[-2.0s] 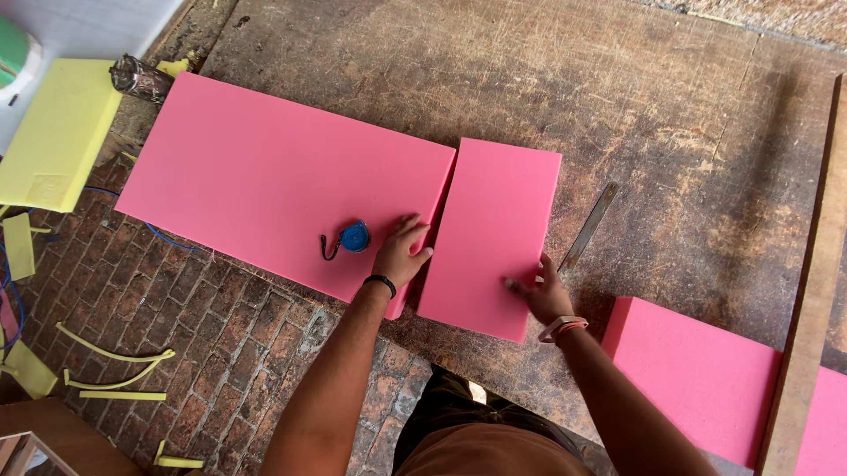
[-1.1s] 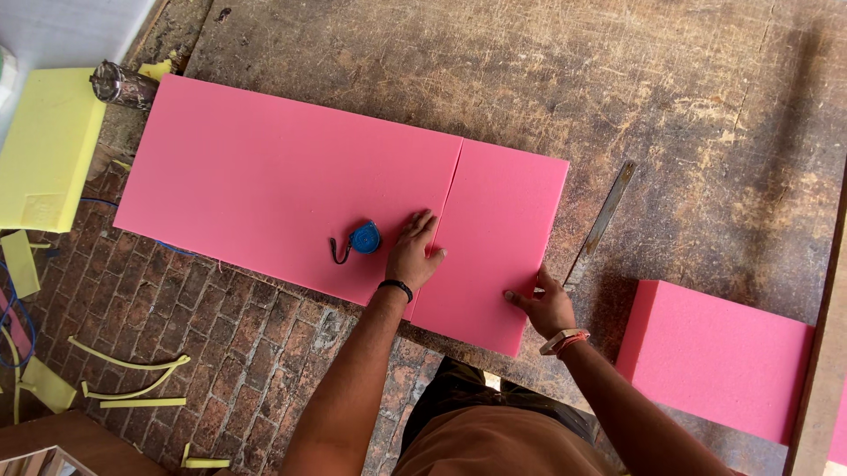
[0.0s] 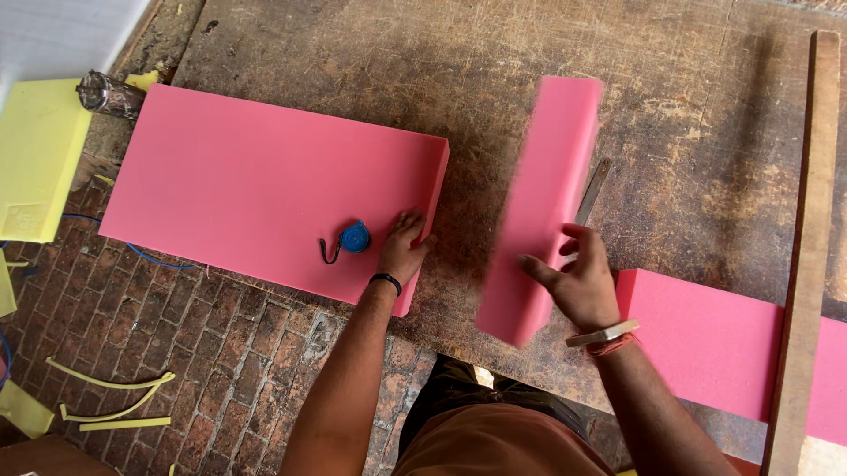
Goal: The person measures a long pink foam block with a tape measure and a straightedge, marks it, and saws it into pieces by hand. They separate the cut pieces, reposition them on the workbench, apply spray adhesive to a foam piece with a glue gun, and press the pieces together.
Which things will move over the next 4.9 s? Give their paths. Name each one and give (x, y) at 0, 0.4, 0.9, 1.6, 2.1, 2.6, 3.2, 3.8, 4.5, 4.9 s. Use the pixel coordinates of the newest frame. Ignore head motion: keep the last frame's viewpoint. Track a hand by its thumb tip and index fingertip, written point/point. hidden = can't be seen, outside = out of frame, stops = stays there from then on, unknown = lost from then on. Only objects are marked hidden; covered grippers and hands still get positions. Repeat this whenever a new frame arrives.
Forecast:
small pink foam slab: (540, 212) (552, 216) (480, 244) (478, 239) (479, 239) (479, 239) (480, 240) (497, 253) (477, 236) (477, 228)
left hand: (436, 235)/(425, 212) (434, 236)/(427, 213) (432, 238)/(425, 213) (429, 243)/(428, 214) (430, 243)/(428, 215) (431, 242)/(429, 212) (433, 240)/(431, 213) (412, 219)/(421, 207) (416, 224)/(420, 211) (419, 216)/(422, 201)
right hand: (527, 265)/(566, 235) (559, 239)/(607, 237) (491, 273)/(514, 253) (491, 269)/(511, 251) (493, 268)/(510, 253) (491, 262)/(505, 260) (504, 250)/(511, 245) (551, 262)/(540, 241) (490, 246)/(525, 208) (490, 240)/(519, 211)

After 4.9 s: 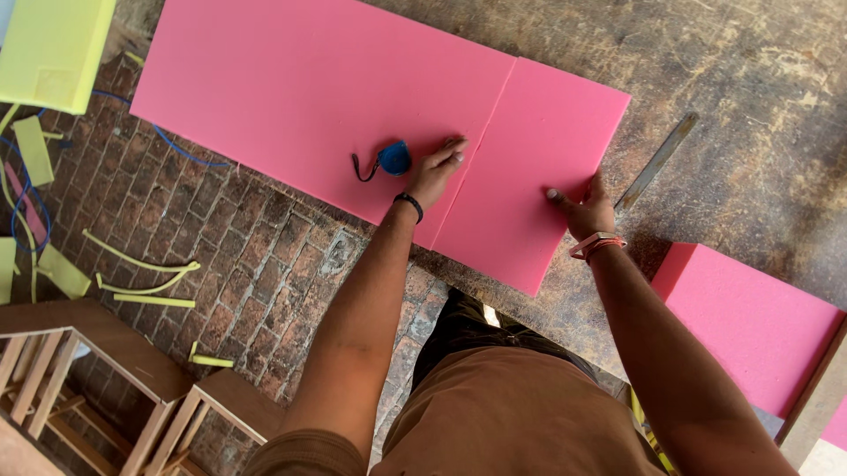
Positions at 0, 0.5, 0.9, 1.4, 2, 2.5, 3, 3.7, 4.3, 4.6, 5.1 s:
small pink foam slab: (531, 172) (527, 157) (522, 151) (547, 162) (572, 215) (568, 240) (567, 223) (610, 171) (780, 176) (765, 143) (640, 173)
large pink foam slab: (318, 97) (318, 97) (318, 97) (318, 97) (318, 97) (319, 117) (299, 130) (300, 121) (369, 123) (352, 129) (326, 127)
blue tape measure: (394, 159) (394, 159) (394, 159) (398, 140) (466, 39) outside stops
left hand: (469, 147)/(475, 131) (442, 199)/(447, 180) (409, 228)/(413, 218) (428, 152)/(406, 117) (478, 66)/(488, 20) (444, 23)/outside (349, 91)/(359, 63) outside (499, 248)/(523, 212) (470, 252)/(472, 254) (427, 280)/(423, 281)
right hand: (544, 188)/(582, 160) (539, 175)/(572, 144) (532, 165)/(560, 154) (570, 185)/(576, 194) (590, 247)/(596, 245) (584, 272)/(592, 268) (579, 255)/(586, 251) (606, 223)/(614, 206) (733, 221)/(738, 222) (712, 190)/(695, 193) (670, 211)/(670, 191)

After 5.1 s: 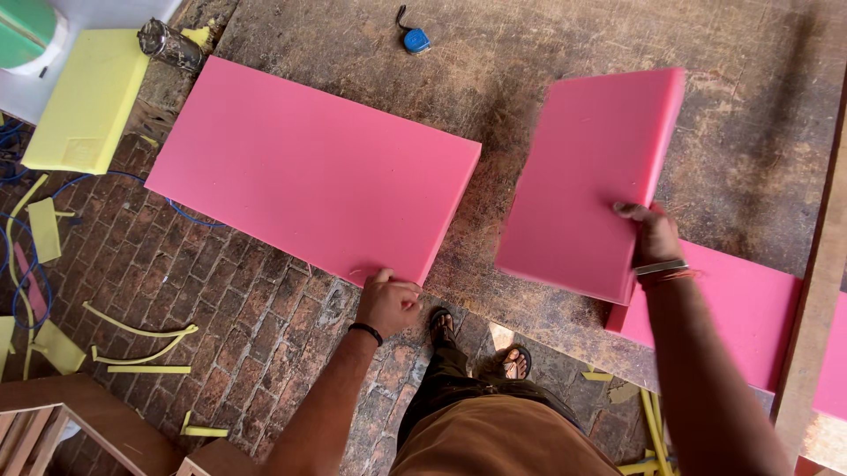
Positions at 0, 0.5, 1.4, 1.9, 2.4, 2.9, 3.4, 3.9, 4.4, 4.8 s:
small pink foam slab: (592, 182) (504, 241) (503, 243) (498, 248) (503, 253) (502, 262) (505, 268) (505, 270) (503, 260) (499, 244)
large pink foam slab: (315, 169) (313, 171) (313, 171) (317, 177) (319, 179) (315, 186) (317, 188) (318, 190) (319, 187) (321, 180)
left hand: (416, 304)/(412, 306) (428, 299)/(409, 280) (426, 282)/(410, 255) (425, 284)/(412, 253) (445, 255)/(440, 219) (461, 234)/(461, 201) (476, 221)/(475, 189) (475, 226)/(474, 190) (448, 210)/(448, 178) (408, 276)/(413, 244)
right hand: (622, 210)/(621, 195) (476, 205)/(454, 190) (508, 248)/(549, 242) (512, 249)/(546, 241) (523, 255)/(563, 246) (529, 259)/(571, 252) (536, 269)/(572, 260) (532, 273)/(572, 266) (525, 264)/(568, 259) (530, 249)/(563, 238)

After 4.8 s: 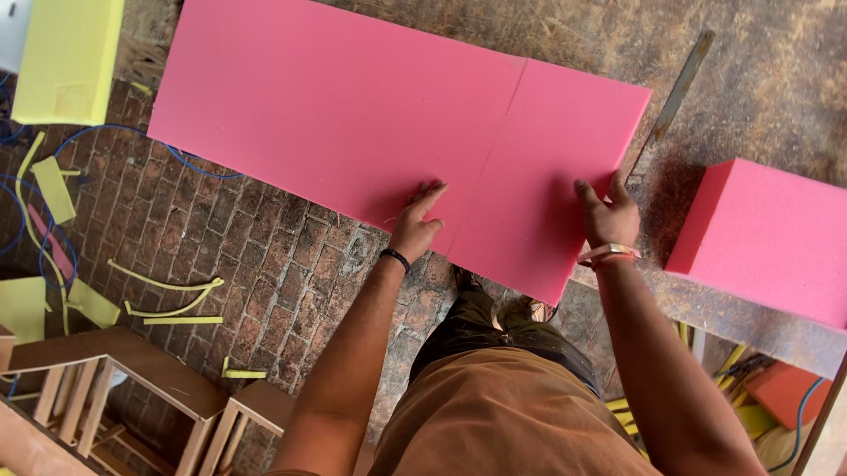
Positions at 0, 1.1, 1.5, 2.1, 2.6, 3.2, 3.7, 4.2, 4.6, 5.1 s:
small pink foam slab: (547, 178) (424, 126) (449, 160) (442, 123) (443, 120) (412, 179) (412, 179) (412, 179) (412, 179) (394, 143)
large pink foam slab: (337, 112) (337, 112) (339, 54) (337, 43) (340, 48) (326, 34) (326, 34) (326, 34) (326, 34) (304, 6)
long pink foam block: (768, 238) (768, 238) (768, 238) (768, 238) (768, 238) (768, 238) outside outside outside outside
left hand: (440, 219)/(445, 183) (421, 218)/(389, 211) (398, 237)/(386, 221) (391, 199)/(392, 199) (396, 191)/(391, 204) (442, 188)/(417, 156) (644, 307)/(659, 272) (709, 262)/(754, 214) (610, 170)/(606, 154) (355, 207)/(299, 225)
right hand: (580, 183)/(617, 169) (471, 47)/(491, 32) (531, 119)/(554, 120) (524, 68)/(555, 72) (522, 63)/(548, 73) (588, 186)/(604, 177) (785, 307)/outside outside outside (495, 93)/(517, 54)

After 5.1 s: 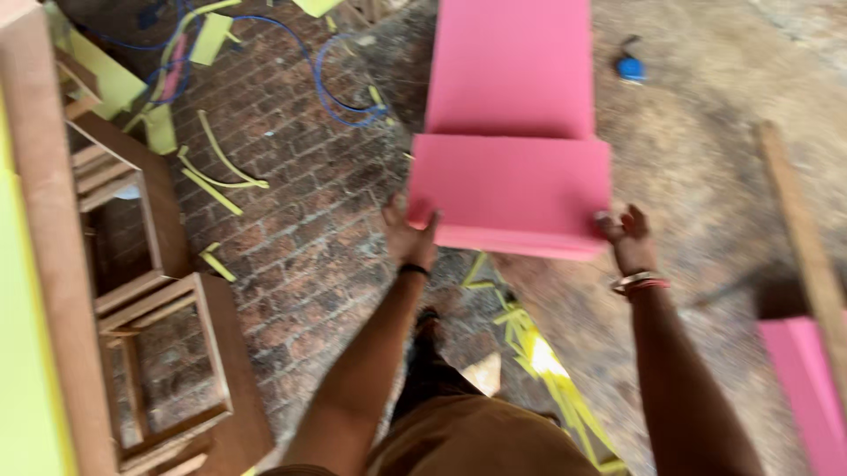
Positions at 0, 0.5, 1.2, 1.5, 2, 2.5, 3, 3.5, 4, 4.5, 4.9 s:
small pink foam slab: (510, 188) (470, 197) (448, 171) (452, 198) stops
large pink foam slab: (512, 66) (549, 94) (558, 81) (547, 112) stops
metal spray glue gun with blue hose: outside outside outside outside outside outside outside outside (314, 250) (396, 384) (410, 377)
left hand: (440, 210)/(394, 192) (405, 181)/(405, 173) (372, 138)/(353, 125) (316, 105)/(325, 109) (329, 65)/(338, 72) (332, 24)/(338, 34) (338, 21)/(344, 28) (339, 66)/(325, 73) (319, 237)/(347, 231) (406, 219)/(441, 197) (402, 210)/(432, 196)
right hand: (600, 210)/(633, 199) (509, 249)/(521, 252) (481, 194)/(512, 181) (386, 116)/(401, 104) (406, 45)/(436, 39) (442, 20)/(481, 11) outside (314, 7)/outside (327, 251)/(358, 264) (361, 364)/(401, 376) (368, 366)/(411, 386)

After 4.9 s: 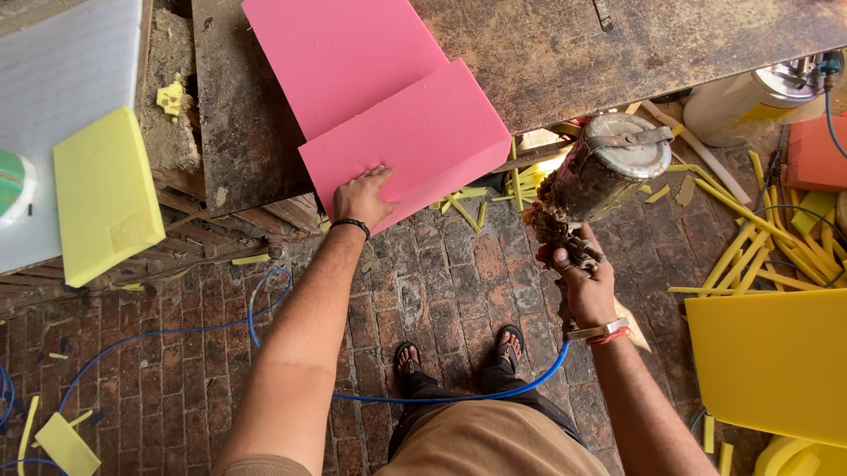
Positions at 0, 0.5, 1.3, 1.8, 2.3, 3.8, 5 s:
metal spray glue gun with blue hose: (598, 176) (586, 174) (578, 179) (582, 176) (603, 178) (458, 232) (652, 201)
left hand: (391, 206)/(390, 168) (396, 202)/(389, 166) (397, 200)/(391, 165) (397, 202)/(391, 168) (386, 185)/(392, 170) (359, 192)/(367, 160) (350, 193)/(359, 160)
right hand: (559, 251)/(585, 220) (544, 253)/(567, 218) (535, 260)/(543, 233) (538, 255)/(543, 230) (547, 247)/(557, 231) (456, 300)/(461, 280) (578, 256)/(585, 248)

